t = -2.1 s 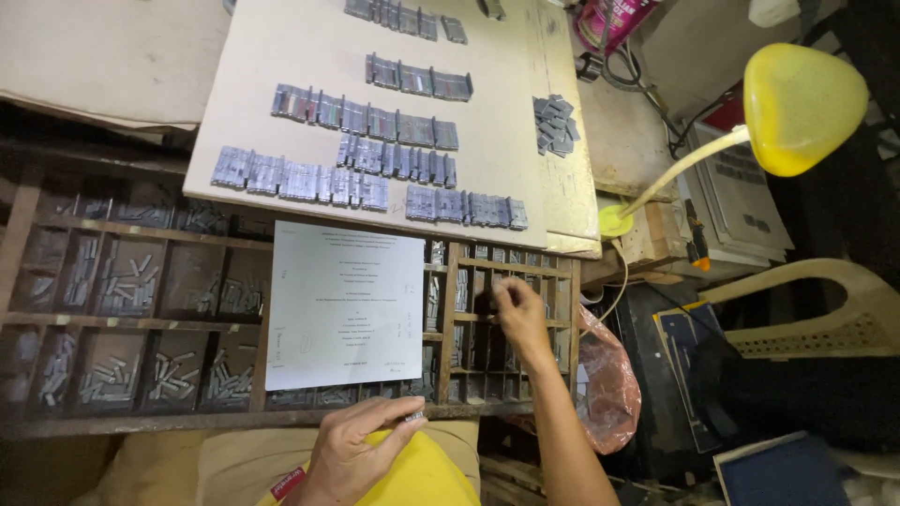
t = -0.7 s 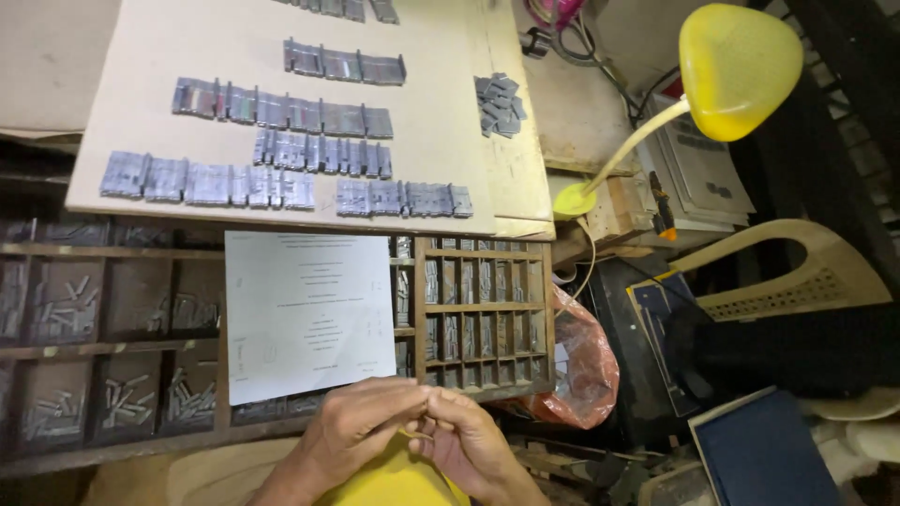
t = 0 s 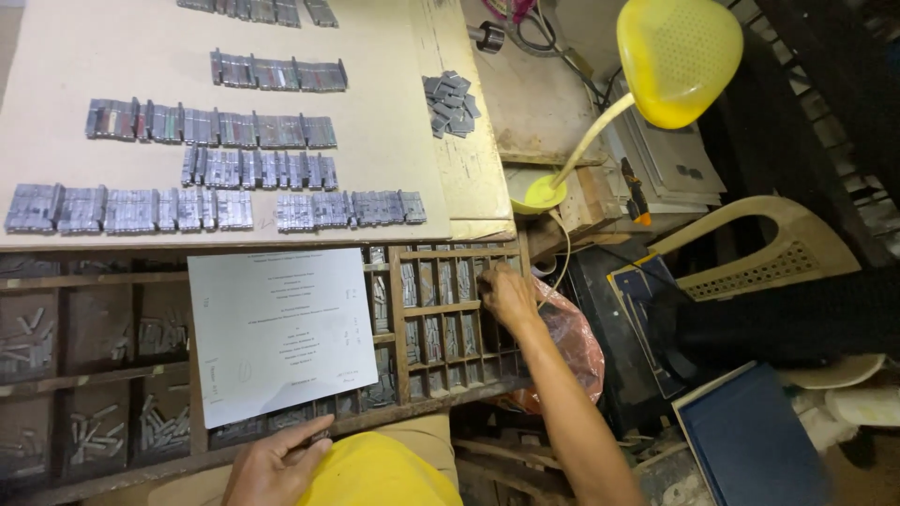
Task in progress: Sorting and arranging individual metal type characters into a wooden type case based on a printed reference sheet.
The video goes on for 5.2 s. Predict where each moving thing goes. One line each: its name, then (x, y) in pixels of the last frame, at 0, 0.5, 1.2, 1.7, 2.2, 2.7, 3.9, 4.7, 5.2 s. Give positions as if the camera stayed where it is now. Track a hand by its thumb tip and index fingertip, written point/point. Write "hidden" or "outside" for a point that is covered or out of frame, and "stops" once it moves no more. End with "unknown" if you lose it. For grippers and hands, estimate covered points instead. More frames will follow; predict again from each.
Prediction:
small stack of metal type: hidden hidden (417, 401) (418, 414) (417, 418) (417, 430) hidden hidden (363, 404)
thin metal type piece: hidden (475, 326) (436, 393) hidden hidden hidden hidden hidden hidden
left hand: (327, 440)/(333, 420) (352, 433)/(359, 417) (423, 409)/(421, 373) (426, 423)/(426, 392) (423, 426)/(426, 394) (421, 436)/(430, 406) (334, 439)/(344, 418) (350, 423)/(359, 402) (371, 418)/(364, 376)
right hand: (490, 290)/(484, 282) (475, 333)/(475, 323) (451, 395)/(443, 387) (436, 415)/(429, 402) (436, 413)/(430, 379) (427, 427)/(425, 385) (445, 278)/(445, 294) (420, 347)/(412, 344) (405, 393)/(405, 381)

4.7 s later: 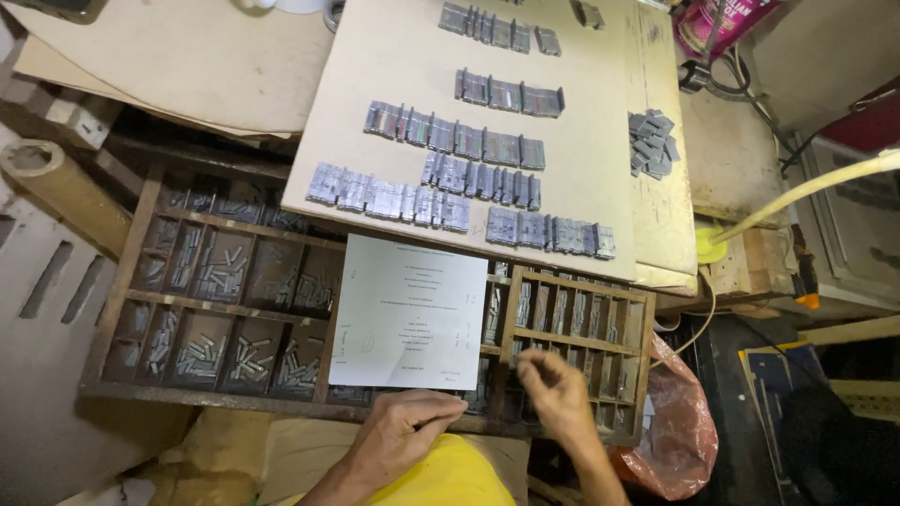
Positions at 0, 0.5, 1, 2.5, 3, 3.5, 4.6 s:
small stack of metal type: hidden (470, 407) (485, 422) hidden hidden hidden (453, 427)
left hand: (454, 421)/(467, 403) (472, 422)/(479, 380) (489, 436)/(494, 396) (478, 422)/(486, 406) (473, 447)/(498, 418) (446, 421)/(458, 407) (458, 434)/(459, 390)
right hand: (526, 368)/(517, 362) (508, 409)/(509, 397) (514, 423)/(506, 417) (530, 398)/(529, 389) (494, 430)/(494, 403) (524, 278)/(513, 280) (520, 265)/(515, 279)

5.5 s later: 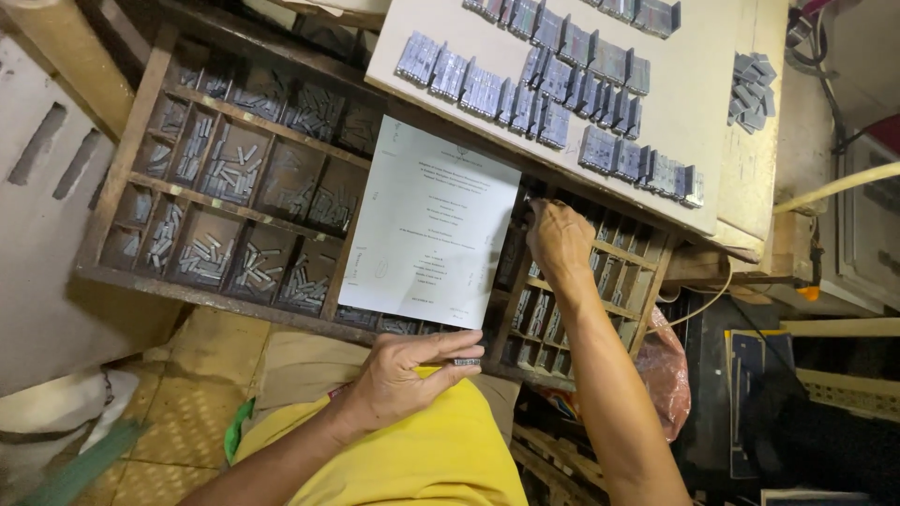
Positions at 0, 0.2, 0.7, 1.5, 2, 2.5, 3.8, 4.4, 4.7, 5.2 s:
small stack of metal type: (465, 361) (465, 361) (483, 366) (511, 373) (508, 367) (506, 367) hidden (464, 353) (469, 351) (487, 352)
thin metal type piece: hidden hidden (540, 245) (536, 369) hidden hidden hidden hidden hidden hidden
left hand: (473, 372)/(479, 333) (473, 372)/(478, 334) (473, 369)/(479, 348) (511, 385)/(519, 346) (513, 379)/(520, 339) (516, 381)/(521, 340) (464, 368)/(473, 345) (474, 363)/(479, 328) (480, 364)/(483, 322) (473, 359)/(480, 337)
right hand: (544, 208)/(533, 203) (541, 209)/(529, 209) (545, 244)/(539, 251) (548, 377)/(540, 367) (534, 377)/(517, 363) (529, 380)/(515, 367) (547, 215)/(539, 221) (539, 225)/(530, 216) (543, 218)/(535, 227) (545, 230)/(545, 232)

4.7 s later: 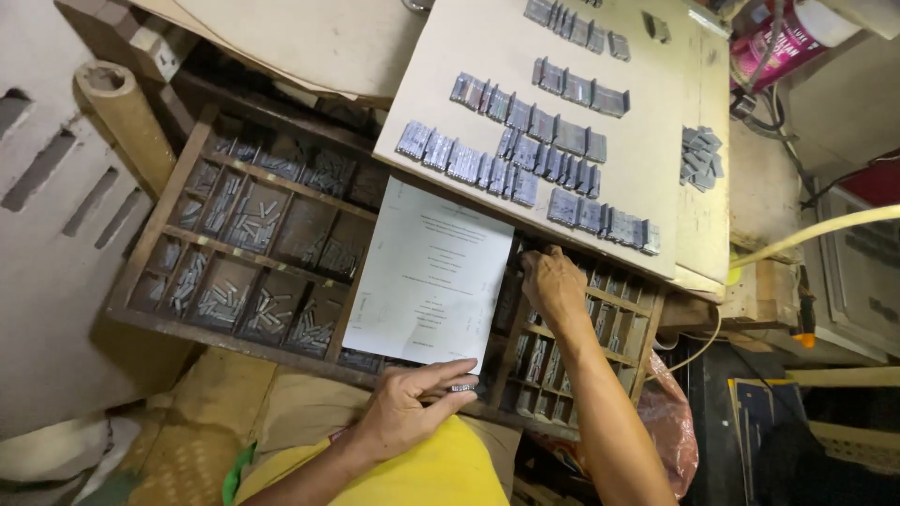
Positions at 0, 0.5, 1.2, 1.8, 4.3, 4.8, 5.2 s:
small stack of metal type: (461, 387) (478, 388) (501, 389) (498, 410) (621, 393) (665, 94) (662, 94)
thin metal type piece: hidden (537, 258) (523, 392) hidden hidden hidden hidden
left hand: (472, 399)/(474, 358) (465, 395)/(471, 373) (505, 406)/(513, 367) (504, 420)/(517, 391) unknown
right hand: (534, 263)/(527, 271) (535, 273)/(535, 275) (534, 397)/(533, 386) (510, 402)/(504, 410) (598, 427)/(617, 413) (664, 117)/(679, 107) (659, 102)/(663, 95)

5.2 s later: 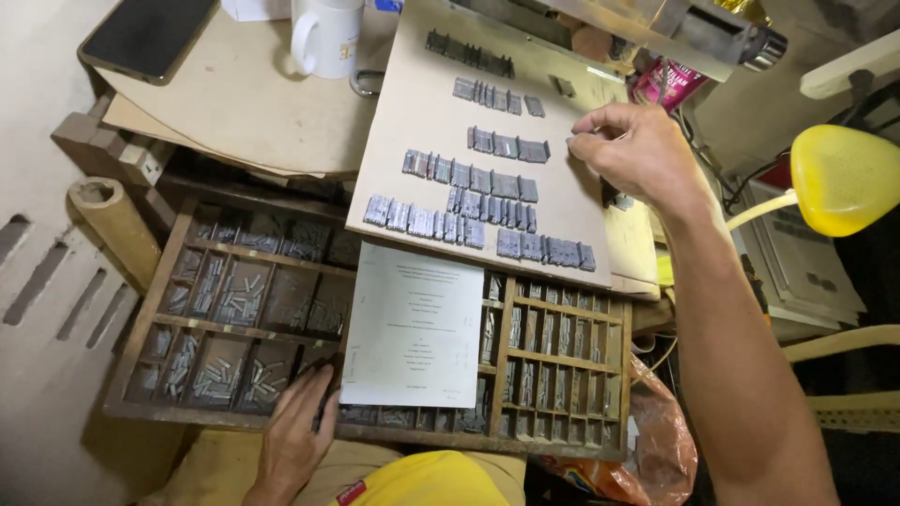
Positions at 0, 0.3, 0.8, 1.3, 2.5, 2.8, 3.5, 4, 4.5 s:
small stack of metal type: (574, 139) (566, 143) (554, 150) (557, 149) (502, 148) (508, 148) (526, 154) stops
short row of metal type with spacers: (508, 146) (508, 146) (508, 146) (505, 147) (464, 138) (469, 138) stops
left hand: (335, 399)/(331, 369) (303, 353)/(284, 316) (404, 188)/(430, 122) (476, 154)/(496, 114) (435, 137)/(451, 104) (441, 140)/(458, 107) (426, 140)/(453, 97) (416, 124)/(453, 89) (418, 144)/(450, 97)
right hand: (574, 145)/(576, 139) (572, 142)/(558, 133) (559, 143)/(544, 139) (564, 163)/(548, 131) (502, 163)/(493, 136) (508, 162)/(496, 133) (645, 190)/(627, 186) (635, 184)/(631, 171) (572, 171)/(566, 170)

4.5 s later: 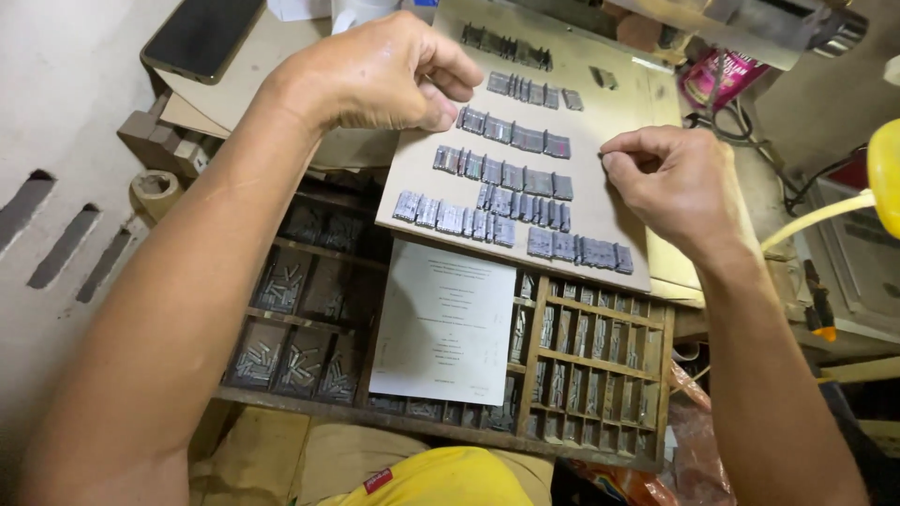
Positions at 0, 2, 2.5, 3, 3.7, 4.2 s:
flat gray metal spacer: (602, 156) (571, 142) stops
right hand: (609, 162)/(602, 161) (573, 141)/(567, 138) (605, 119)/(582, 127) (612, 127)/(592, 120) (579, 364)/(576, 357) (585, 339)/(581, 343)

